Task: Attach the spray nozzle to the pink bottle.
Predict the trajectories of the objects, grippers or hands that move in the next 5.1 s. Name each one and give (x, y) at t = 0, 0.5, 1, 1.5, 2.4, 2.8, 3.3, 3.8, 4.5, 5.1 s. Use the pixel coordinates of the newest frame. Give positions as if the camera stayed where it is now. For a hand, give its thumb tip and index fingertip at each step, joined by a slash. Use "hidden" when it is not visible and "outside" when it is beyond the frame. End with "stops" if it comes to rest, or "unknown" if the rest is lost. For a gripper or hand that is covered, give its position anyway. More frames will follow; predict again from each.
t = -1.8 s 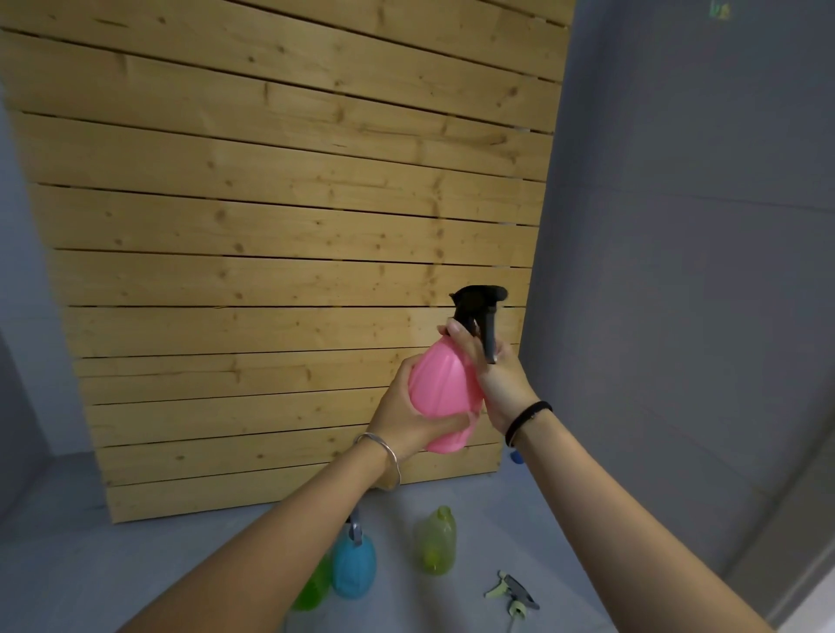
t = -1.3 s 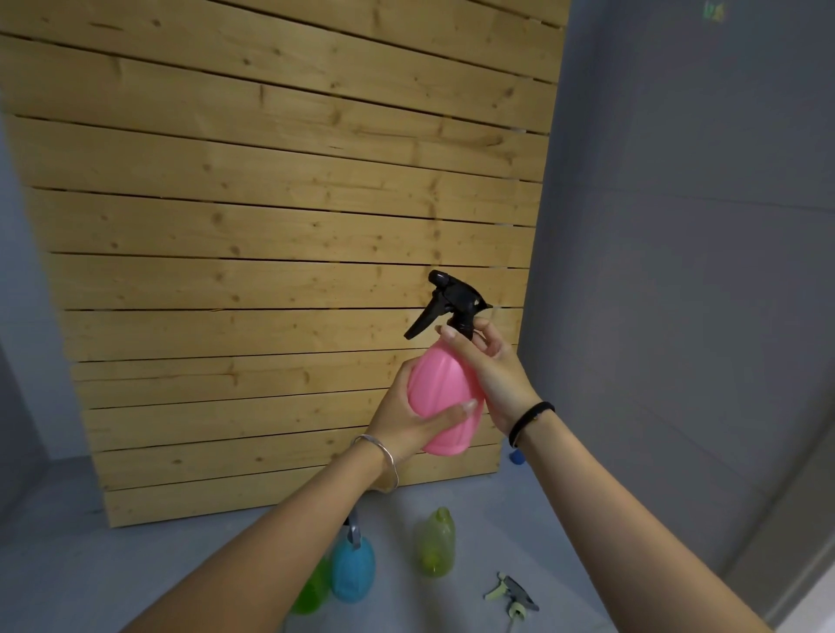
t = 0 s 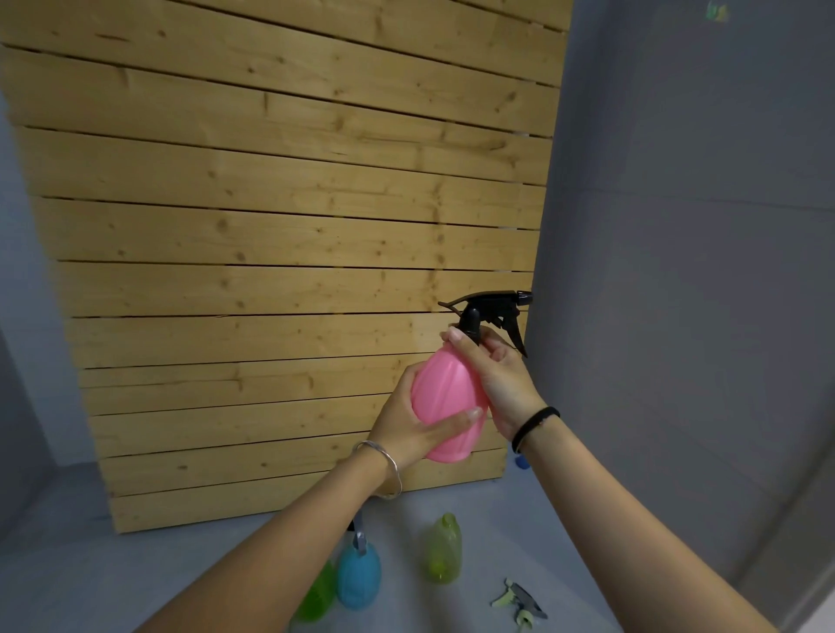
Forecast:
pink bottle: (447, 399) (450, 388) (440, 397) (437, 421) (409, 446) (407, 508) (400, 551) (399, 561) stops
black spray nozzle: (489, 309) (498, 305) (484, 309) (458, 327) (425, 377) (415, 457) (407, 509) (403, 521) stops
left hand: (481, 416)/(441, 362) (480, 401)/(441, 354) (462, 410)/(437, 363) (461, 434)/(439, 377) (413, 438)/(399, 416) (382, 524)/(364, 471) (379, 538)/(363, 491) (372, 536)/(361, 498) (396, 519)/(382, 475) (418, 538)/(409, 485)
right hand: (448, 335)/(444, 330) (467, 321)/(453, 324) (461, 333)/(449, 326) (445, 353)/(433, 339) (413, 405)/(412, 394) (409, 486)/(406, 469) (403, 536)/(399, 515) (399, 549)/(396, 528) (412, 546)/(406, 523) (443, 525)/(443, 511)

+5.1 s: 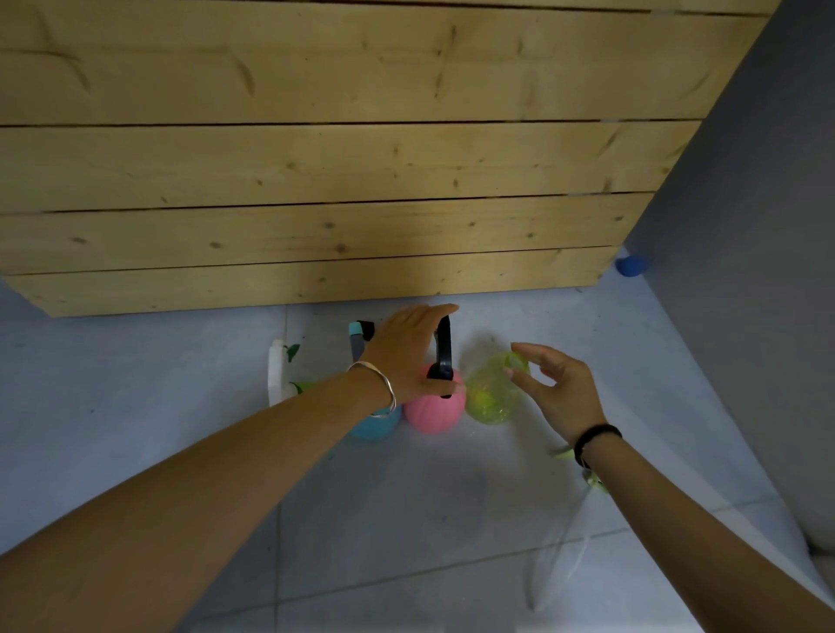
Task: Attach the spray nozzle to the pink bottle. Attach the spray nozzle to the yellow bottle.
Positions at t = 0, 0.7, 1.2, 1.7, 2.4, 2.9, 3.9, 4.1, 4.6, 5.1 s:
translucent yellow bottle: (493, 389) (520, 387) (552, 422) (557, 433) (680, 301) (622, 318) hidden hidden hidden hidden
gray and green spray nozzle: (586, 467) (586, 467) (586, 467) (597, 455) outside hidden hidden hidden hidden hidden
left hand: (461, 388)/(453, 303) (529, 379)/(507, 290) (586, 461)/(563, 399) (591, 465)/(571, 407) (799, 364)/(740, 221) unknown
right hand: (505, 370)/(508, 347) (544, 361)/(549, 345) (628, 421)/(626, 432) (580, 463)/(597, 484) outside unknown

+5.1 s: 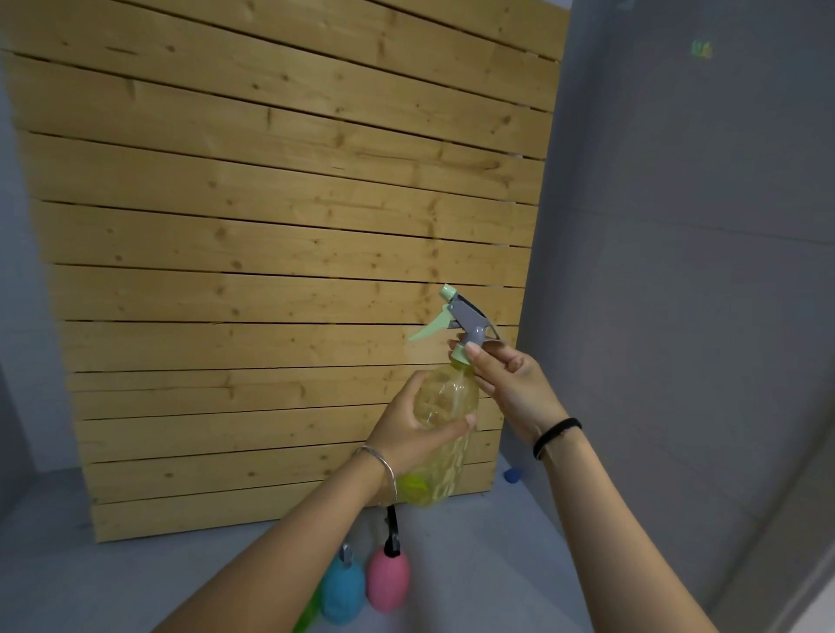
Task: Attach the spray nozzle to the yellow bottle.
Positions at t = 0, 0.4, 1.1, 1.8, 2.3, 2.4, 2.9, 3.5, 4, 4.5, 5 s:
translucent yellow bottle: (440, 431) (439, 419) (441, 428) (437, 402) (444, 410) (438, 406) (444, 418) (448, 421) (440, 423) (429, 420) (421, 447)
gray and green spray nozzle: (466, 317) (457, 315) (461, 315) (466, 300) (465, 303) (474, 306) (463, 299) (470, 305) (471, 316) (457, 323) (442, 379)
left hand: (478, 420)/(458, 382) (477, 412)/(443, 335) (467, 415)/(419, 348) (476, 418)/(435, 367) (469, 422)/(440, 380) (470, 424)/(432, 375) (469, 426)/(460, 395) (475, 418)/(462, 386) (465, 417)/(457, 383) (455, 412)/(446, 380) (442, 450)/(430, 417)
right hand: (466, 348)/(455, 345) (449, 340)/(463, 337) (454, 343)/(444, 341) (453, 336)/(460, 327) (456, 337)/(479, 330) (457, 335)/(480, 328) (471, 337)/(447, 333) (460, 332)/(452, 334) (462, 345)/(460, 335) (444, 349)/(440, 340) (430, 404)/(429, 396)

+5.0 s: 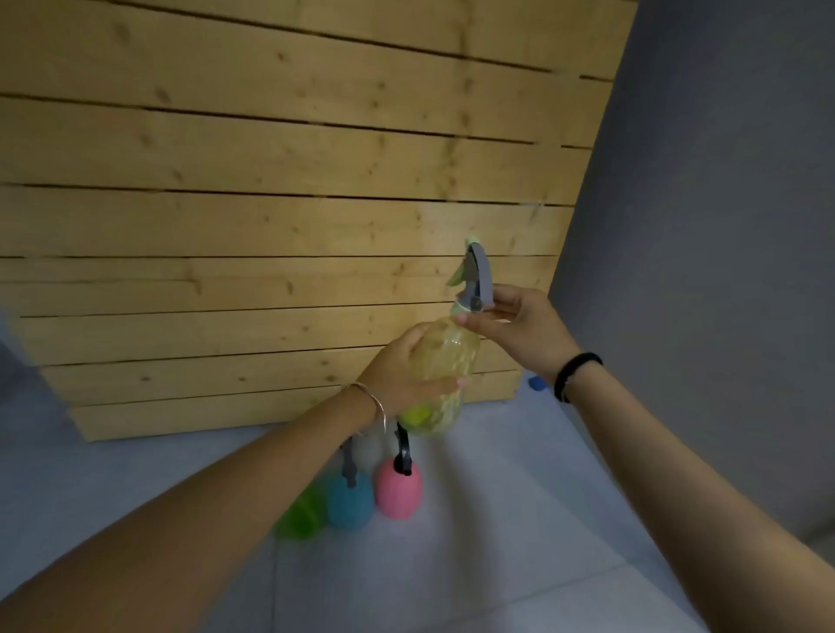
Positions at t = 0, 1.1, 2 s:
translucent yellow bottle: (440, 372) (444, 467) (441, 472)
gray and green spray nozzle: (476, 277) (459, 429) (454, 436)
left hand: (469, 378)/(453, 329) (412, 478)/(403, 409) (413, 478)/(402, 411)
right hand: (455, 313)/(454, 301) (449, 454)/(451, 439) (447, 459)/(449, 446)

